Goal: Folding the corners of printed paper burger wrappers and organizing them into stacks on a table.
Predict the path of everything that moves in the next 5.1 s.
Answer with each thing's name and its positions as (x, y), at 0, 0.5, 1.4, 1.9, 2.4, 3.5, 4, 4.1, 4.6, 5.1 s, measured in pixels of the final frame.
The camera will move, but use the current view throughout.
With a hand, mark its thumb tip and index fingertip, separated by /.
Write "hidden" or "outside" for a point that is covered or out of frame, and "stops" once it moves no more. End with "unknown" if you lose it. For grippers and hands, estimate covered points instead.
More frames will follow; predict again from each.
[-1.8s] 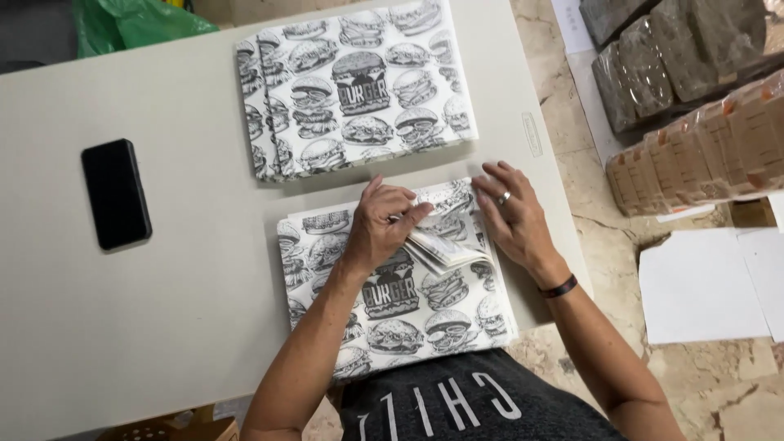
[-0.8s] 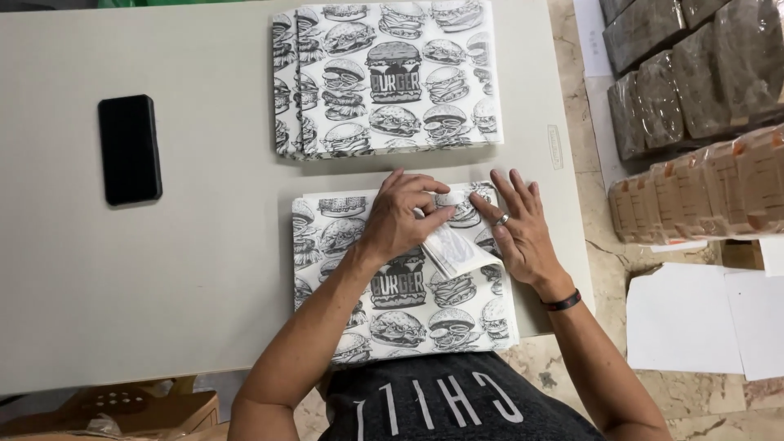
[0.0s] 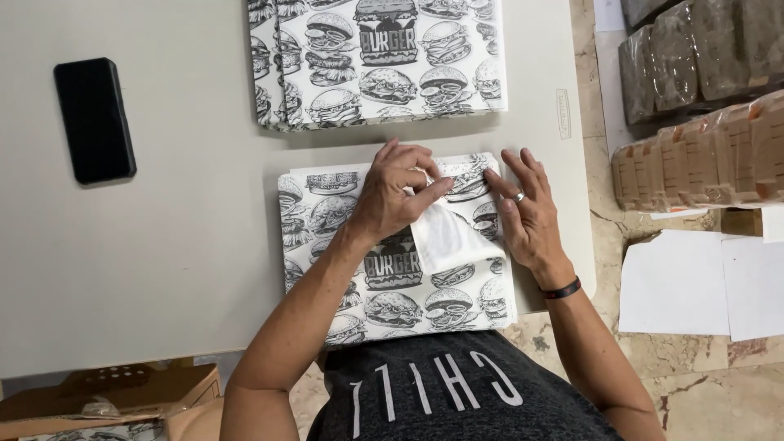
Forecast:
left hand: (452, 185)/(422, 203) (449, 188)/(426, 170) (451, 179)/(426, 201) (449, 182)/(426, 187) (451, 183)/(420, 199) (448, 179)/(420, 193) (452, 179)/(421, 198) (449, 182)/(417, 199) (452, 179)/(422, 199) (452, 178)/(431, 179)
right hand: (505, 201)/(485, 173) (523, 201)/(492, 170) (514, 200)/(486, 174) (521, 201)/(493, 169) (502, 202)/(479, 173) (525, 199)/(492, 167) (502, 200)/(475, 175) (501, 204)/(472, 177) (513, 195)/(485, 175) (529, 196)/(496, 168)

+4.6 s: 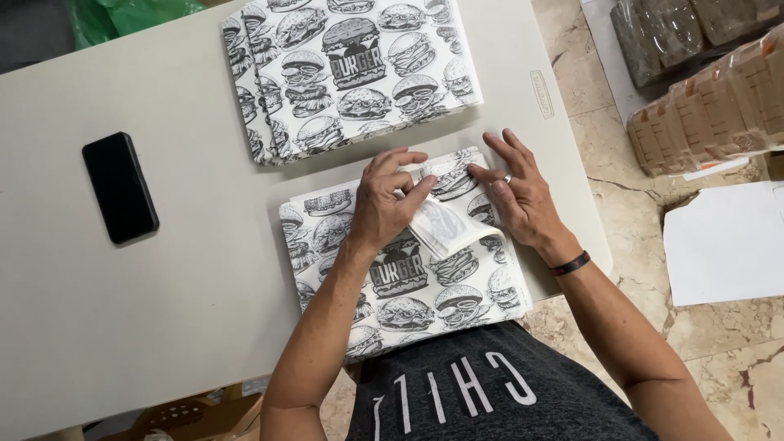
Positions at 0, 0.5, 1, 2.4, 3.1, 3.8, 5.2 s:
left hand: (434, 179)/(410, 203) (434, 178)/(415, 182) (434, 177)/(411, 202) (428, 174)/(411, 200) (429, 176)/(409, 195) (433, 179)/(407, 201) (435, 177)/(412, 200)

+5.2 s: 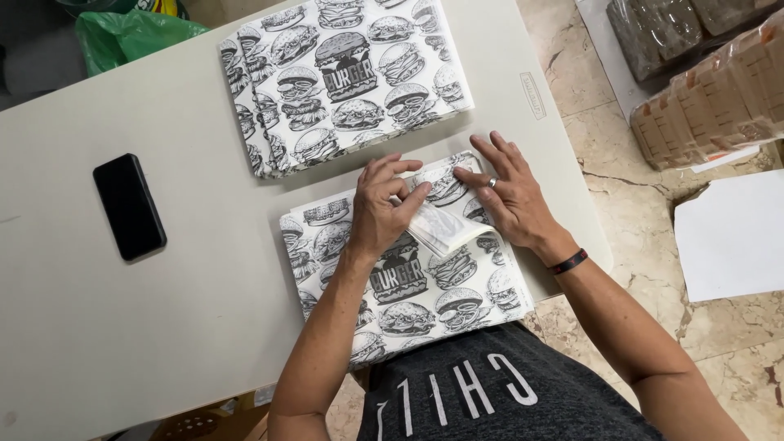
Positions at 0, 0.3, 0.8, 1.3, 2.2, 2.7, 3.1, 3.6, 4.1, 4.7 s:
right hand: (480, 189)/(454, 171) (496, 184)/(465, 157) (482, 189)/(456, 171) (488, 182)/(462, 167) (489, 183)/(461, 170) (499, 181)/(467, 166) (485, 189)/(455, 171) (499, 177)/(468, 166) (483, 195)/(451, 177) (481, 187)/(457, 170)

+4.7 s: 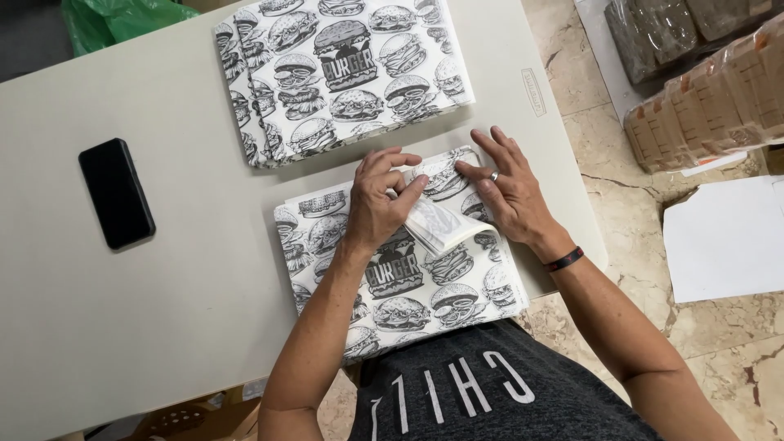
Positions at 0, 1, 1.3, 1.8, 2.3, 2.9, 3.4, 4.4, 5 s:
left hand: (425, 178)/(403, 201) (426, 178)/(401, 203) (422, 172)/(410, 188) (422, 176)/(404, 198) (426, 178)/(402, 202) (426, 175)/(407, 199) (422, 177)/(409, 196) (422, 182)/(401, 208) (435, 191)/(421, 196)
right hand: (481, 182)/(456, 164) (486, 189)/(450, 169) (491, 174)/(464, 162) (500, 176)/(465, 160) (479, 187)/(448, 169) (481, 185)/(452, 167) (492, 157)/(497, 171) (465, 160)/(460, 147) (473, 178)/(461, 157)

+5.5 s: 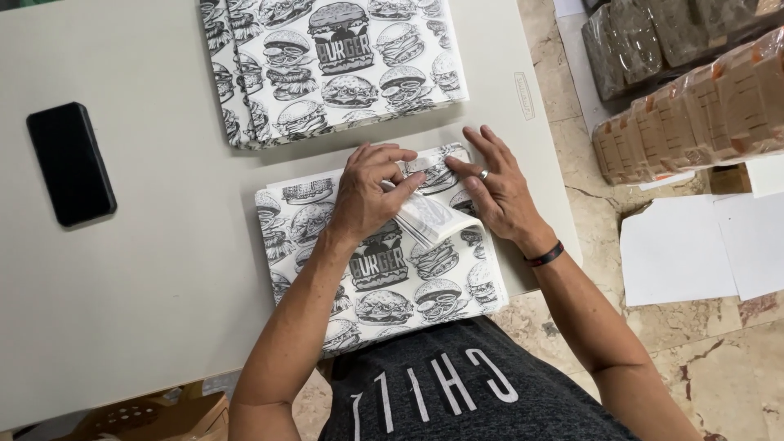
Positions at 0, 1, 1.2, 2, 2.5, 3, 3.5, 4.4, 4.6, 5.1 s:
left hand: (426, 178)/(403, 195) (424, 180)/(402, 168) (427, 179)/(407, 185) (425, 177)/(399, 195) (423, 172)/(400, 198) (421, 175)/(395, 196) (418, 170)/(400, 195) (419, 169)/(394, 193) stops
right hand: (467, 178)/(446, 159) (488, 167)/(463, 150) (488, 166)/(462, 152) (472, 181)/(443, 163) (482, 171)/(457, 156) (500, 165)/(465, 149) (483, 167)/(457, 156) (477, 173)/(451, 160) (473, 182)/(444, 164) (484, 170)/(455, 162)

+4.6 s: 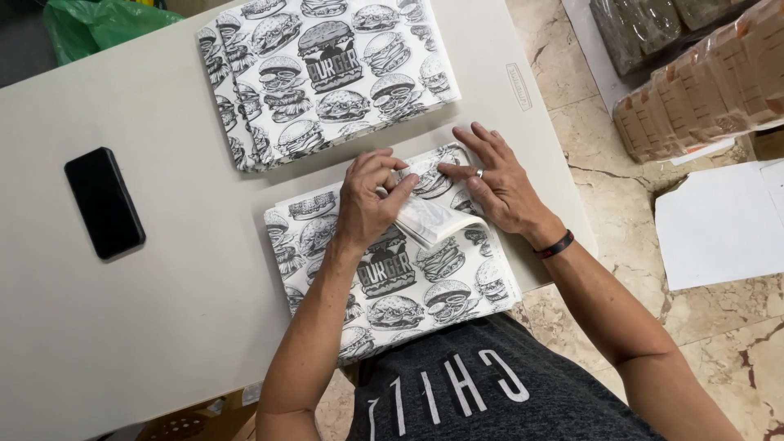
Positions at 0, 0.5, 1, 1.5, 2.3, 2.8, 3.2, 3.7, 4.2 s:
left hand: (416, 177)/(390, 200) (410, 171)/(393, 196) (414, 177)/(392, 201) (417, 178)/(406, 184) (413, 176)/(396, 199) (410, 177)/(395, 185) (414, 175)/(396, 196) stops
right hand: (467, 181)/(439, 167) (477, 168)/(450, 163) (489, 162)/(457, 154) (478, 165)/(452, 160) (490, 160)/(456, 157) (478, 165)/(453, 159) (469, 179)/(440, 163) (476, 165)/(451, 159) (464, 181)/(439, 168)

